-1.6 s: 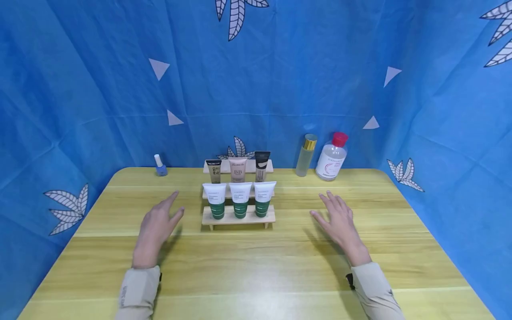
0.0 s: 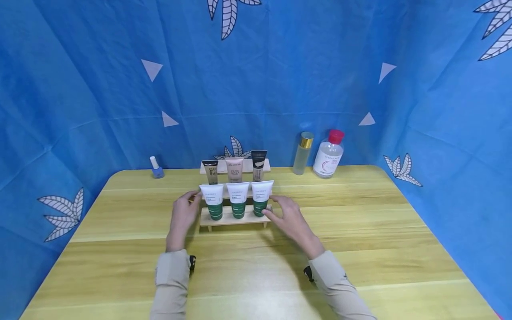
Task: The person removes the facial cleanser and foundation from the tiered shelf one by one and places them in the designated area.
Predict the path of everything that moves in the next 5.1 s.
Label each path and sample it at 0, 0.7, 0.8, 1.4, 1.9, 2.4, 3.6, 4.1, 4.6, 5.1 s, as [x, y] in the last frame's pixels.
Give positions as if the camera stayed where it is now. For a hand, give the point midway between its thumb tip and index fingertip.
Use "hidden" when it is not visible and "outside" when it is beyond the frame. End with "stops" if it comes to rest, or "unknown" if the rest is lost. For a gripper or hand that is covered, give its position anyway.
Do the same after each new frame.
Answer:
white and green facial cleanser tube: [261, 197] [262, 197] [261, 198] [263, 197] [279, 192] [309, 191] [364, 191] [370, 188] [366, 195] [365, 200]
right hand: [268, 202] [261, 204] [261, 204] [261, 205] [276, 201] [304, 200] [359, 201] [368, 197] [367, 202] [367, 206]

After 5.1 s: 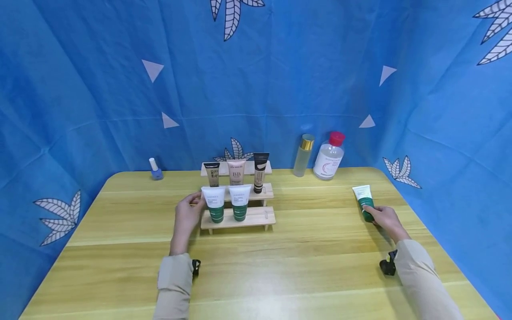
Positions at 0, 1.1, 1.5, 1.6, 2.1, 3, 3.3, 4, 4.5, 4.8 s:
right hand: [367, 208] [378, 207] [379, 205] [379, 205] [380, 205] [352, 194] [331, 196] [279, 206] [257, 207] [247, 208]

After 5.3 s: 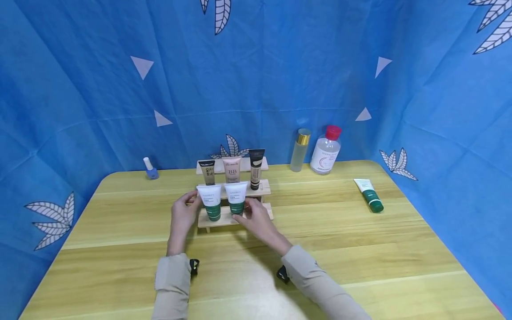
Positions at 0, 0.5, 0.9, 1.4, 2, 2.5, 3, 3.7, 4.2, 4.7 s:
white and green facial cleanser tube: [236, 199] [236, 199] [240, 199] [257, 195] [283, 194] [299, 195] [322, 192] [343, 189] [346, 192] [345, 193]
right hand: [238, 208] [238, 208] [242, 208] [256, 205] [281, 206] [296, 205] [319, 202] [341, 201] [347, 205] [347, 204]

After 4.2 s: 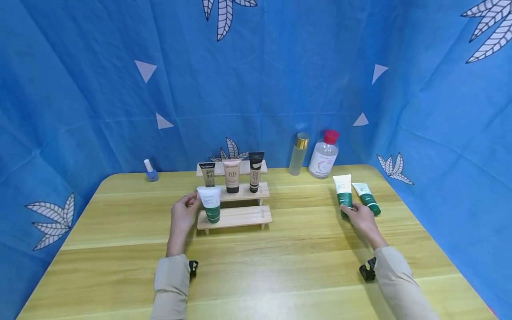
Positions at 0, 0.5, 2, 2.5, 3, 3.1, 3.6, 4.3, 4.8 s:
right hand: [344, 208] [345, 207] [348, 203] [348, 204] [346, 197] [341, 196] [313, 197] [281, 200] [259, 203]

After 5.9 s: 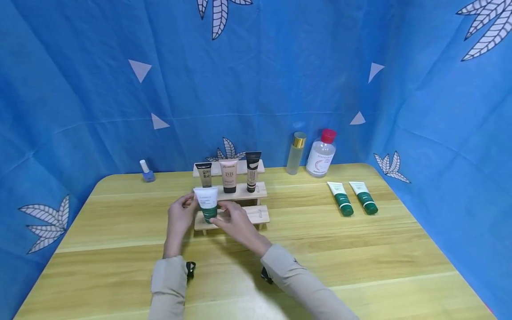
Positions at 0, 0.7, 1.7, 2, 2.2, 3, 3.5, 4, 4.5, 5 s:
white and green facial cleanser tube: [208, 204] [208, 204] [225, 206] [231, 206] [236, 206] [259, 202] [287, 194] [300, 192] [309, 191] [311, 196]
right hand: [216, 210] [211, 212] [227, 215] [233, 217] [237, 218] [259, 215] [284, 206] [300, 203] [310, 202] [315, 206]

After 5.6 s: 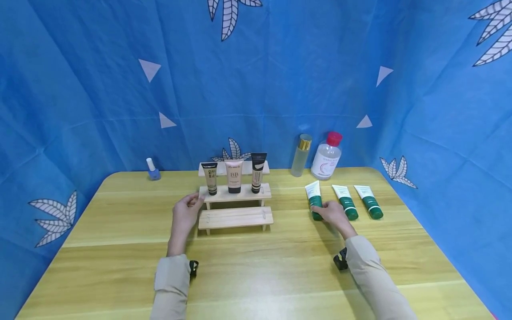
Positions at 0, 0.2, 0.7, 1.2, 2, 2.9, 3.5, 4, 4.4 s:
right hand: [318, 209] [319, 209] [322, 210] [324, 208] [326, 207] [293, 197] [267, 185] [255, 181] [258, 183]

